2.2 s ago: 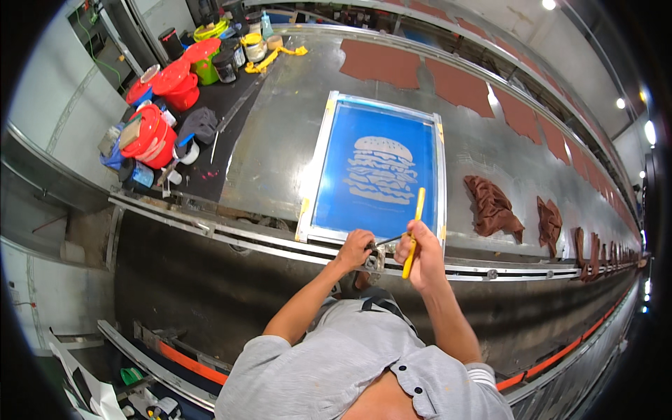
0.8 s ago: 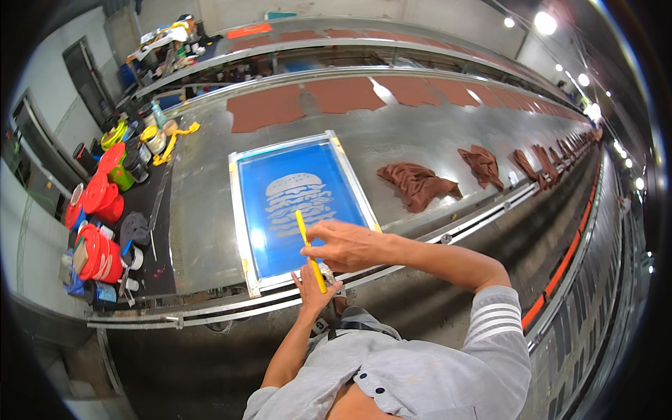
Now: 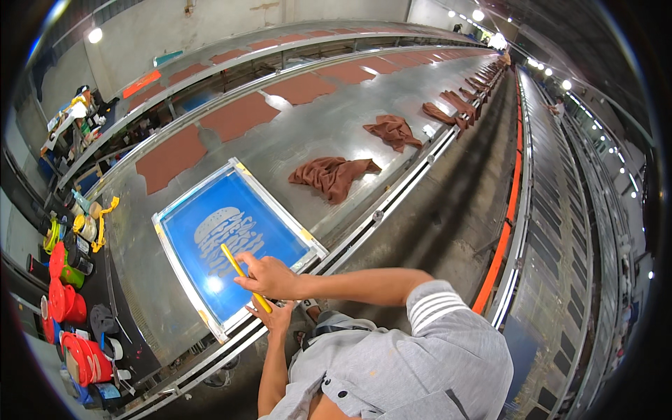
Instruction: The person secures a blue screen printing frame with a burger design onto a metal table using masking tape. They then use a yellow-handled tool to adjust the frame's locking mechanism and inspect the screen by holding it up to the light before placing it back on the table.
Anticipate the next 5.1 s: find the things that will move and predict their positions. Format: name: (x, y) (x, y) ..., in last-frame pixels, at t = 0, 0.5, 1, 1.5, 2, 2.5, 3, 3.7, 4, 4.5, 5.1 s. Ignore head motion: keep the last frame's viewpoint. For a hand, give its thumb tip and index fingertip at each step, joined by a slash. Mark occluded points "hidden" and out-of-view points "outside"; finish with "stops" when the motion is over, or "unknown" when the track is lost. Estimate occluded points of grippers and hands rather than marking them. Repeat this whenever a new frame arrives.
yellow-handled T-wrench: (248, 279) (248, 271) (246, 274) (256, 267) (259, 279) (251, 289) (250, 282) (259, 292) (260, 292) (250, 289) (254, 267)
left hand: (292, 298)/(254, 287) (291, 300)/(254, 288) (294, 299)/(255, 288) (295, 298)/(258, 288) (295, 297)/(258, 287) (300, 298)/(268, 289) (300, 302)/(267, 292) (299, 303)/(263, 293) (297, 305)/(262, 293) (260, 312)/(250, 305) (225, 326)/(225, 339)
right hand: (238, 277)/(244, 273) (249, 275)/(240, 262) (254, 279)/(245, 272) (243, 271)/(243, 255) (261, 276)/(259, 262) (242, 279)/(254, 293) (261, 284)/(245, 279) (263, 304)/(264, 278) (266, 301)/(263, 281) (253, 284)/(251, 277) (268, 257)/(277, 281)

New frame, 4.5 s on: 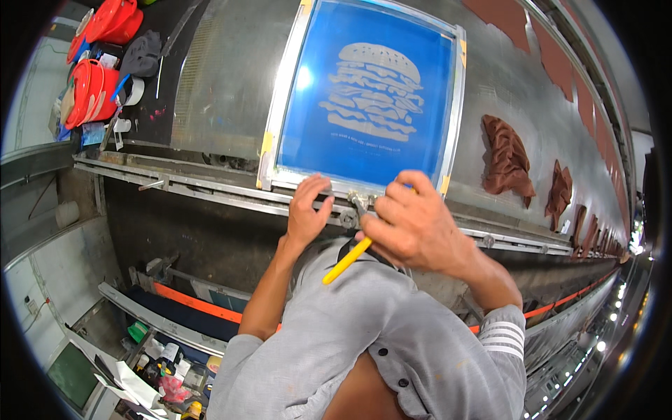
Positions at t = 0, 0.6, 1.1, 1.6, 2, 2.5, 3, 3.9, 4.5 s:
yellow-handled T-wrench: (370, 235) (413, 248) (497, 255) (467, 258) (474, 164) (452, 156) (450, 157) (474, 244) (491, 220)
left hand: (329, 199)/(329, 183) (278, 162)/(264, 168) (273, 157)/(271, 138) (276, 155)/(273, 134) (284, 154)/(272, 148) (276, 160)/(262, 150) (272, 162)/(256, 152) (259, 155)/(254, 128) (276, 154)/(266, 136)
right hand: (378, 231)/(387, 228) (445, 287)/(408, 280) (465, 264)/(441, 239) (439, 256)/(436, 252) (454, 159)/(467, 172) (442, 153)/(449, 158) (440, 154)/(447, 159) (478, 231)/(469, 219) (459, 201)/(470, 204)

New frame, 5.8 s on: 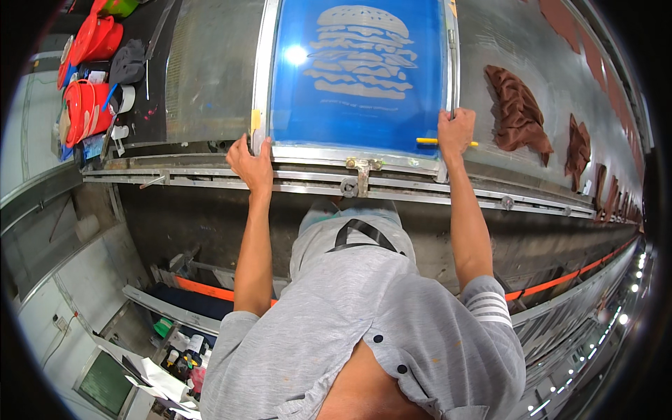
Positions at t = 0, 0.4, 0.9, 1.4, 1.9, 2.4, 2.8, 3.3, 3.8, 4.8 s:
yellow-handled T-wrench: (454, 118) (453, 127) (449, 209) (407, 194) (404, 183) (383, 173) (411, 190) (361, 188) (392, 221) (529, 172)
left hand: (267, 140)/(248, 134) (363, 181)/(359, 152) (368, 184)/(362, 154) (331, 147)/(360, 131) (395, 177)/(413, 149) (399, 135)/(411, 90) (243, 146)/(249, 142) (358, 111)/(375, 105) (433, 146)/(446, 142) (236, 107)/(242, 106)
right hand: (444, 112)/(451, 118) (455, 130)/(451, 131) (463, 218)/(458, 210) (403, 218)/(412, 194) (377, 236)/(378, 226) (381, 201)/(378, 197) (392, 202)/(388, 199) (348, 204)/(346, 202) (370, 200)/(364, 193) (566, 206)/(533, 195)

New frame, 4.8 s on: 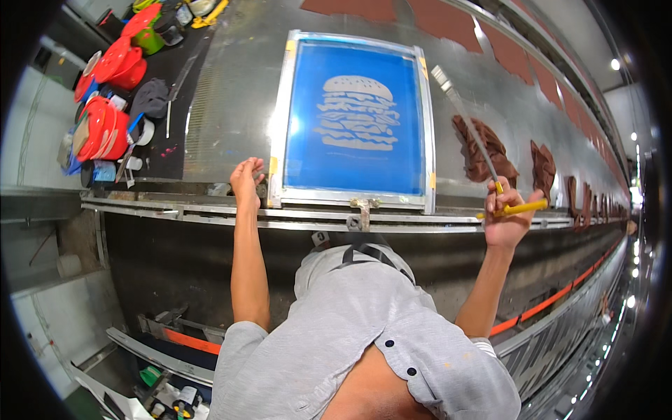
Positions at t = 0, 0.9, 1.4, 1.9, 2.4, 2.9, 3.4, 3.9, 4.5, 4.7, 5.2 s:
blue screen printing frame with burger design: (357, 115) (355, 115) (355, 119) (374, 57) (439, 67) hidden hidden hidden hidden hidden hidden
yellow-handled T-wrench: (491, 173) (431, 152) (426, 150) (475, 99) (595, 122) hidden hidden hidden hidden hidden hidden
left hand: (252, 157)/(257, 157) (278, 149)/(266, 135) (280, 151)/(265, 138) (281, 68)/(271, 56) outside unknown
right hand: (527, 188)/(499, 187) (423, 145)/(430, 149) (420, 146)/(427, 151) (468, 93)/(478, 101) (597, 88)/(596, 105) unknown

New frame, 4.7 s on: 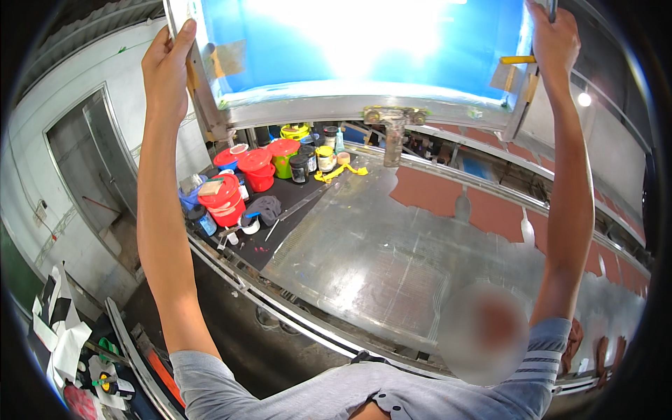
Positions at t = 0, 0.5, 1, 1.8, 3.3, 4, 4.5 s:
blue screen printing frame with burger design: (368, 16) (417, 5) outside outside (312, 4) outside outside
yellow-handled T-wrench: (551, 19) (580, 37) (545, 68) (480, 47) (482, 70) (507, 85) (504, 83)
left hand: (192, 22)/(198, 27) (244, 12)/(246, 10) (187, 45)/(197, 39) (175, 97)/(181, 90) (200, 123)/(200, 111) (207, 100)/(208, 92) (202, 95)/(204, 92)
right hand: (532, 3)/(548, 18) (562, 20)/(573, 32) (535, 5)/(549, 18) (463, 30)/(479, 36) (463, 60)/(475, 61) (491, 75)/(498, 71) (486, 62)/(496, 66)

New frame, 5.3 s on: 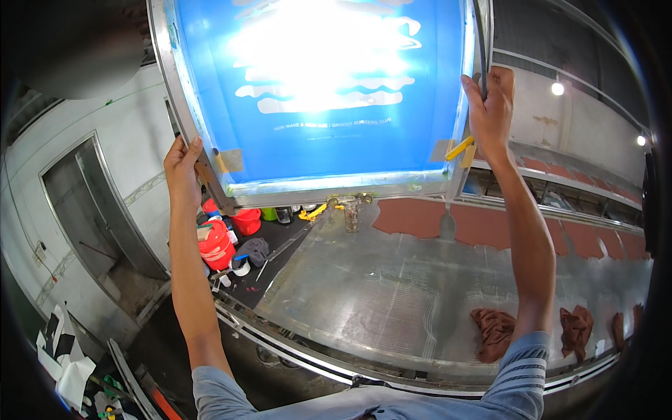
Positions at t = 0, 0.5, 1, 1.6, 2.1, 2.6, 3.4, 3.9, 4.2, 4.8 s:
blue screen printing frame with burger design: (326, 47) (328, 50) (323, 54) (387, 59) (394, 68) (369, 107) (88, 243) (152, 236) (128, 249) (106, 252)
yellow-handled T-wrench: (484, 94) (488, 94) (484, 89) (513, 104) (512, 129) (482, 130) (308, 297) (294, 276) stops
left hand: (196, 137)/(200, 138) (195, 135)/(198, 133) (191, 139)/(195, 138) (259, 131)/(255, 128) (285, 164)/(277, 156) (290, 209)/(283, 204) (96, 322)/(104, 324) (137, 298)/(142, 300) (120, 306)/(131, 305) (101, 285)/(111, 282)
right hand: (464, 79)/(475, 84) (466, 77)/(478, 85) (464, 74)/(477, 76) (502, 92)/(507, 90) (503, 121)/(507, 117) (472, 121)/(476, 120) (308, 295)/(311, 299) (264, 217)/(251, 225) (170, 245)/(176, 246) (123, 250)/(128, 247)

